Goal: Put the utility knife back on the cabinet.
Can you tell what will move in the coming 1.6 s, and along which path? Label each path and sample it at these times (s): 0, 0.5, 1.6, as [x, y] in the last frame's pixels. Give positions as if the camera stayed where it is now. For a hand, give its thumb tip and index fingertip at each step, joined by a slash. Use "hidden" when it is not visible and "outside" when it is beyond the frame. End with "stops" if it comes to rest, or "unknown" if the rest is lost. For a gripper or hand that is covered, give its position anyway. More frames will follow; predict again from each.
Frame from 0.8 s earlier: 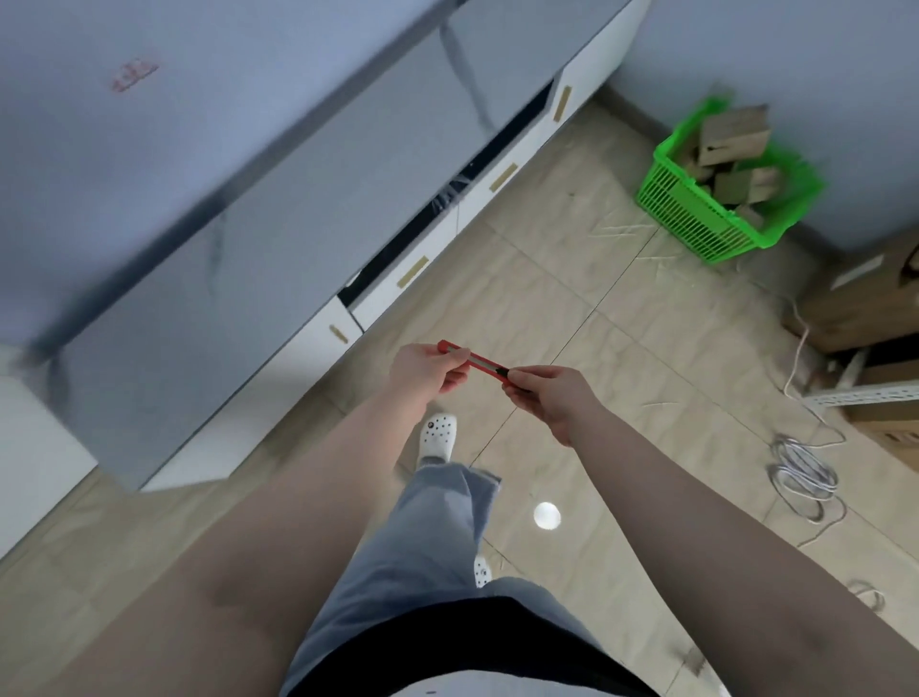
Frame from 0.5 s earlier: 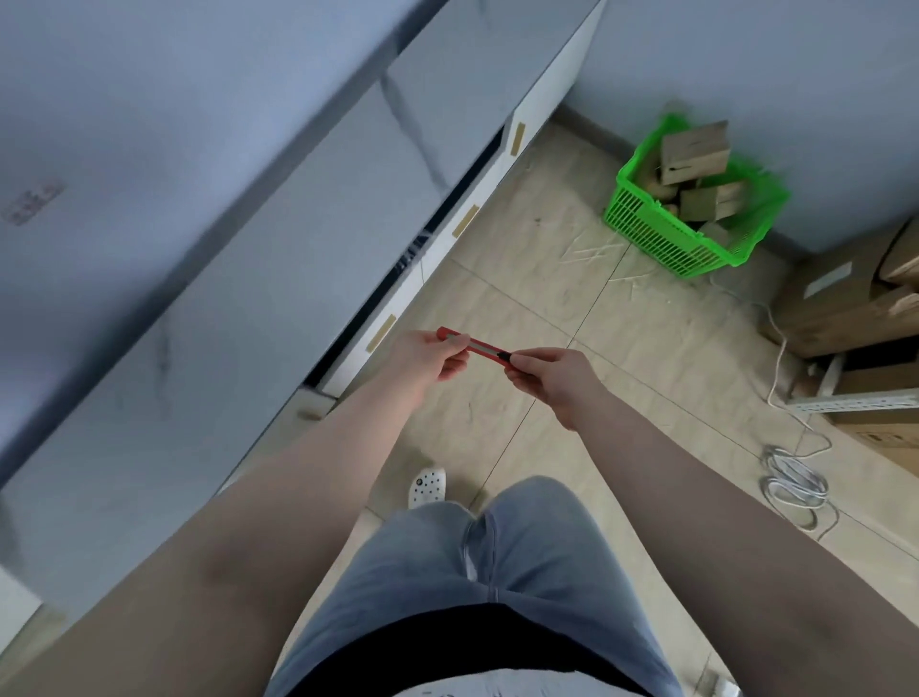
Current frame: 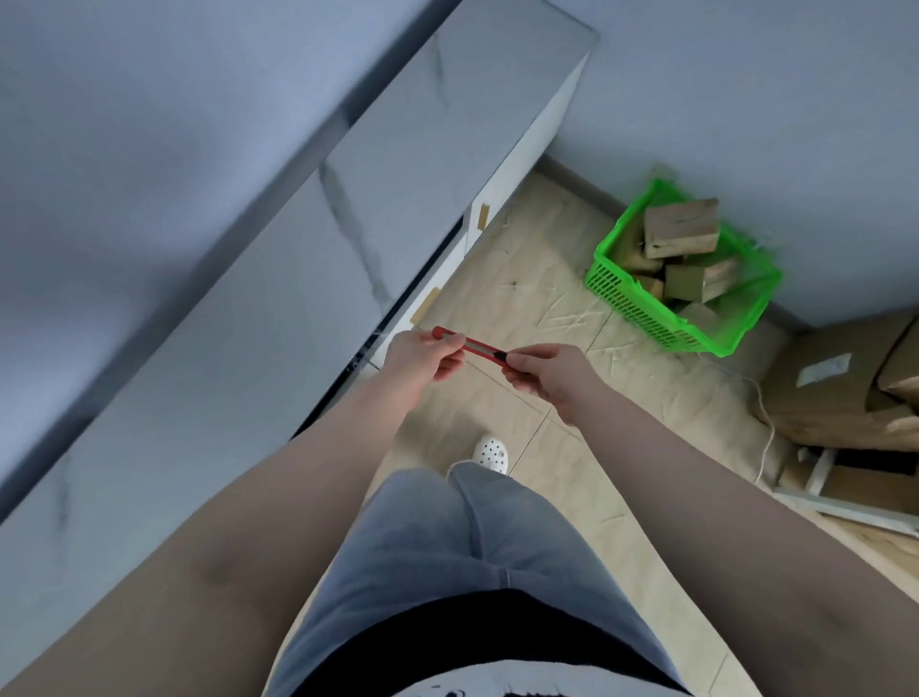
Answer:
red utility knife: [475, 346] [480, 175] [429, 138]
left hand: [464, 339]/[461, 343] [469, 165]/[470, 175] [424, 136]/[416, 135]
right hand: [508, 363]/[505, 360] [507, 185]/[505, 186] [451, 148]/[457, 149]

